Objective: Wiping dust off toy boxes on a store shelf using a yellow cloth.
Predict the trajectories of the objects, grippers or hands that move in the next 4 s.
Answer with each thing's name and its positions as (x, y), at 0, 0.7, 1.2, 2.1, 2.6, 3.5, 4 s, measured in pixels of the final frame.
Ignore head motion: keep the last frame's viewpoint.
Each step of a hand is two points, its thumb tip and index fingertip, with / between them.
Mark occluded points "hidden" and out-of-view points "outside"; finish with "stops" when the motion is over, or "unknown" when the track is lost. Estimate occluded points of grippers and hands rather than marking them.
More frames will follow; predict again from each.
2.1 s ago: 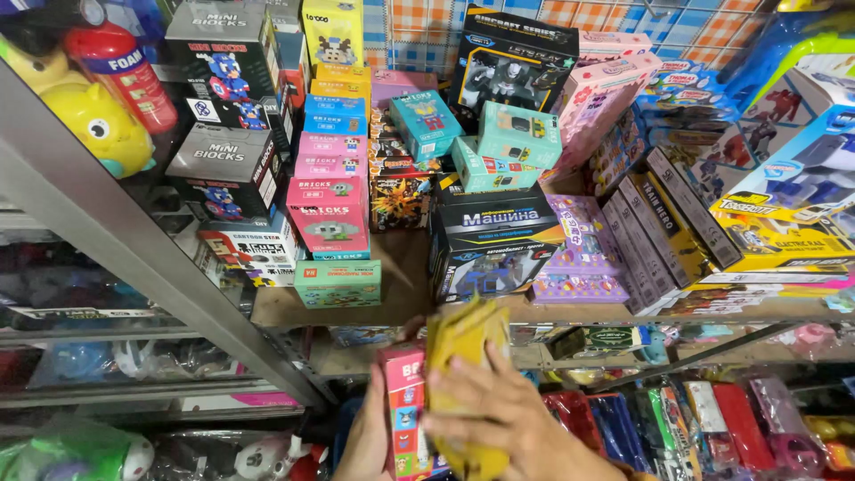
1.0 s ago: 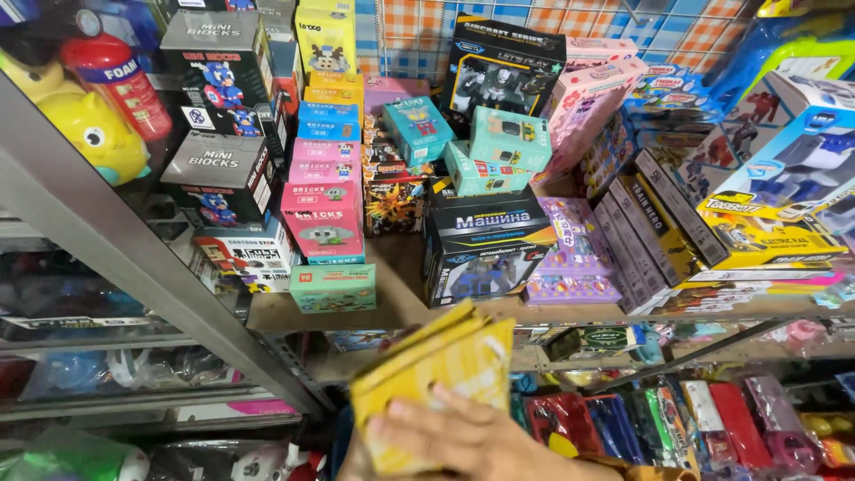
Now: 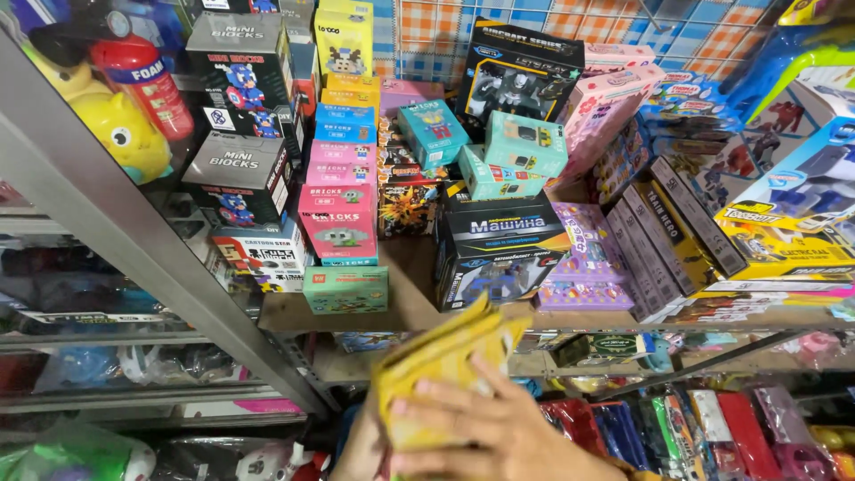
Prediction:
yellow cloth: (448, 374) (456, 384) (447, 379) (475, 378) (529, 363) (504, 320) (510, 322)
pink Bricks toy box: (386, 461) (386, 410) (400, 454) (414, 423) (368, 282) (350, 10) (358, 14)
left hand: (380, 379)/(423, 353) (358, 351)/(407, 337) (381, 371)/(422, 356) (396, 370)/(440, 363) (335, 269)/(317, 212) (380, 20)/outside (379, 17)/outside
right hand: (445, 466)/(405, 462) (457, 473)/(422, 464) (441, 454)/(398, 420) (462, 446)/(423, 415) (562, 375)/(526, 332) (524, 342)/(502, 315) (527, 339)/(503, 315)

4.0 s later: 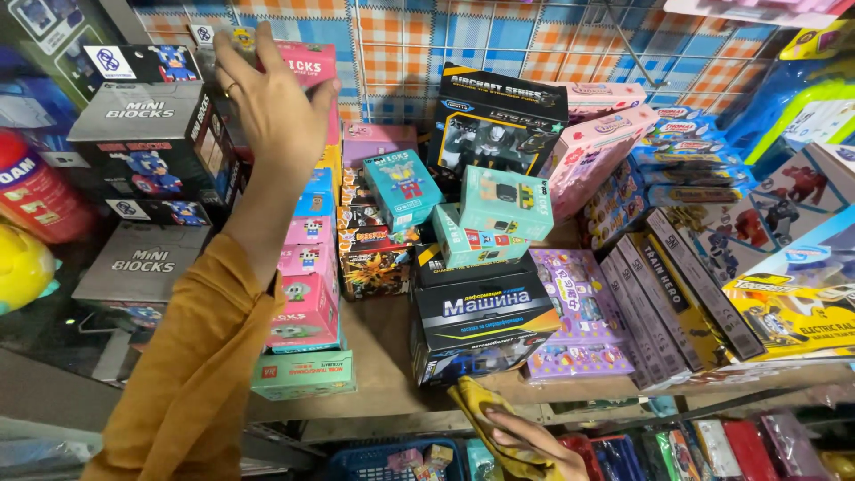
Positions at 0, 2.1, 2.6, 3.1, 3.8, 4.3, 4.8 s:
yellow cloth: (505, 430) outside (488, 474) outside (498, 478) outside outside
pink Bricks toy box: (307, 83) (227, 236) stops
mint green Bricks toy box: (508, 203) outside outside outside outside outside outside
left hand: (333, 86)/(262, 24) outside outside outside outside outside outside
right hand: (525, 459)/(497, 416) outside outside/(515, 463) outside/(475, 459) outside/(511, 461) outside outside

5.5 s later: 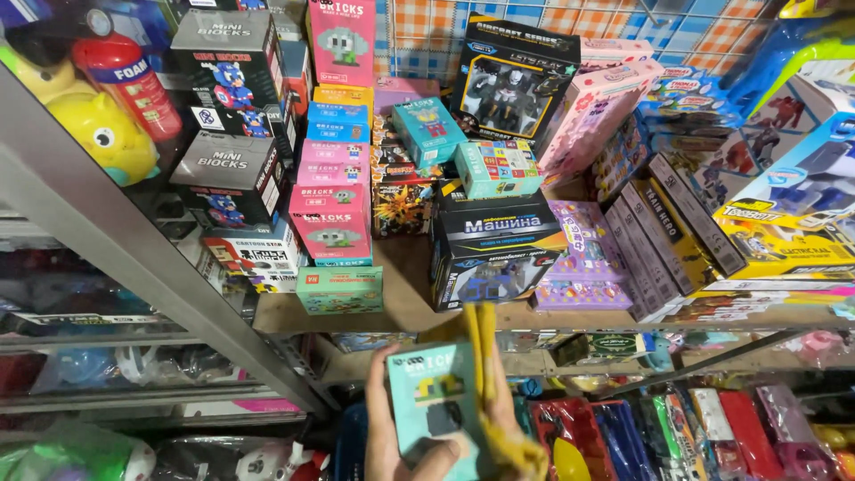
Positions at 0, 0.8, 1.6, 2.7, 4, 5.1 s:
yellow cloth: (492, 394) (487, 402) (496, 345) (477, 375) (444, 392) (456, 399)
mint green Bricks toy box: (436, 408) (421, 403) (446, 410) (423, 419) (413, 352) (404, 382)
left hand: (447, 442)/(392, 336) (437, 432)/(373, 334) (449, 448)/(402, 345) (390, 390)/(425, 379) (385, 383)/(424, 366) (355, 367)/(399, 333)
right hand: (488, 379)/(492, 344) (519, 409)/(495, 345) (529, 423)/(503, 342) (469, 451)/(440, 400) (440, 477)/(396, 460) (467, 474)/(436, 454)

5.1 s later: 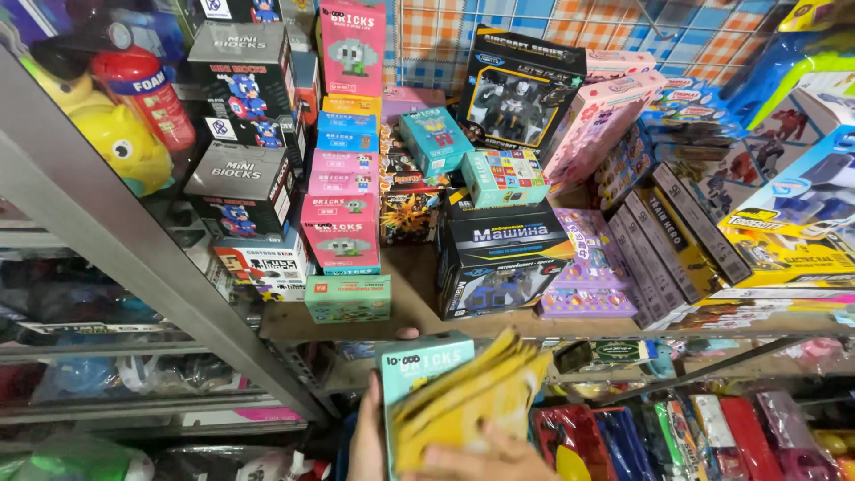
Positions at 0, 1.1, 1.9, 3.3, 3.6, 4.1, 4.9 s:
yellow cloth: (468, 404) (466, 414) (466, 387) (462, 410) (449, 407) (468, 383) (481, 385)
mint green Bricks toy box: (417, 385) (411, 388) (393, 410) (415, 380) (413, 374) (407, 423) (435, 445)
left hand: (369, 369)/(412, 337) (353, 367)/(399, 332) (361, 377)/(405, 345) (371, 383)/(414, 347) (378, 389)/(422, 378) (391, 387)/(438, 367) (444, 476)/(427, 378)
right hand: (479, 479)/(449, 457) (477, 472)/(456, 458) (476, 460)/(446, 437) (469, 471)/(433, 441) (439, 479)/(397, 457) (432, 452)/(403, 418) (489, 461)/(468, 433)

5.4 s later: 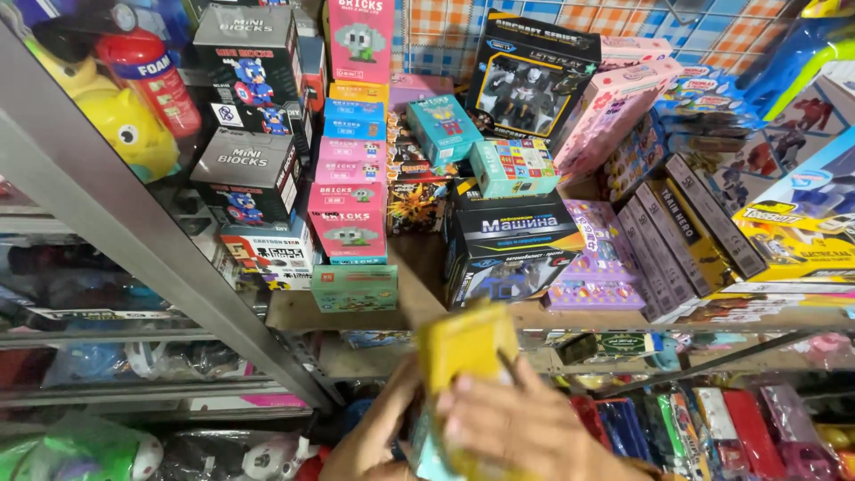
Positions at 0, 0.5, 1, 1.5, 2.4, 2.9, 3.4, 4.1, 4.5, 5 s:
yellow cloth: (474, 381) (460, 396) (472, 412) (482, 373) (481, 373) (447, 400) (443, 433) (480, 388) (470, 406) (491, 384)
mint green Bricks toy box: (427, 448) (427, 445) (426, 443) (425, 440) (441, 428) (419, 362) (443, 380) (445, 462) (435, 368) (444, 445)
left hand: (427, 463)/(419, 361) (435, 465)/(435, 357) (433, 475)/(449, 370) (442, 466)/(429, 355) (420, 384)/(413, 347) (412, 382)/(417, 341) (418, 370)/(435, 349) (428, 380)/(441, 350) (428, 379)/(446, 358) (435, 380)/(446, 350)
right hand: (473, 448)/(449, 423) outside/(450, 460) outside/(469, 465) (474, 474)/(446, 464) (487, 430)/(464, 397) outside/(448, 478) (475, 467)/(442, 448) (498, 479)/(463, 445) outside (479, 458)/(455, 427)

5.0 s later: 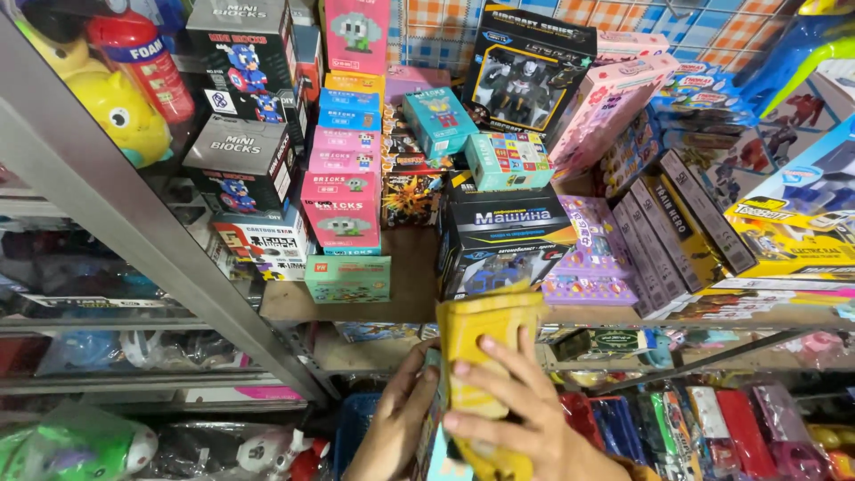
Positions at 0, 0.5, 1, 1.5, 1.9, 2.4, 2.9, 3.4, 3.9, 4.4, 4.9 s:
yellow cloth: (488, 374) (486, 394) (491, 396) (470, 367) (453, 370) (453, 416) (455, 382) (492, 377) (443, 388) (443, 410) (451, 384)
mint green Bricks toy box: (440, 434) (423, 403) (424, 392) (399, 354) (399, 348) (416, 370) (402, 351) (421, 415) (387, 401) (421, 372) (390, 385)
left hand: (432, 370)/(445, 341) (365, 367)/(402, 314) (371, 371)/(408, 328) (389, 373)/(421, 359) (394, 368)/(434, 358) (363, 356)/(398, 322) (389, 371)/(420, 341) (381, 375)/(427, 367) (362, 369)/(410, 334) (377, 369)/(413, 340) (368, 368)/(423, 349)
right hand: (474, 446)/(451, 415) (480, 455)/(469, 430) (461, 473)/(424, 464) (438, 469)/(395, 456) (451, 468)/(402, 459) (466, 473)/(445, 466) (448, 470)/(413, 451) (469, 477)/(431, 411) (459, 478)/(425, 478) (452, 477)/(409, 447) (458, 477)/(422, 469)

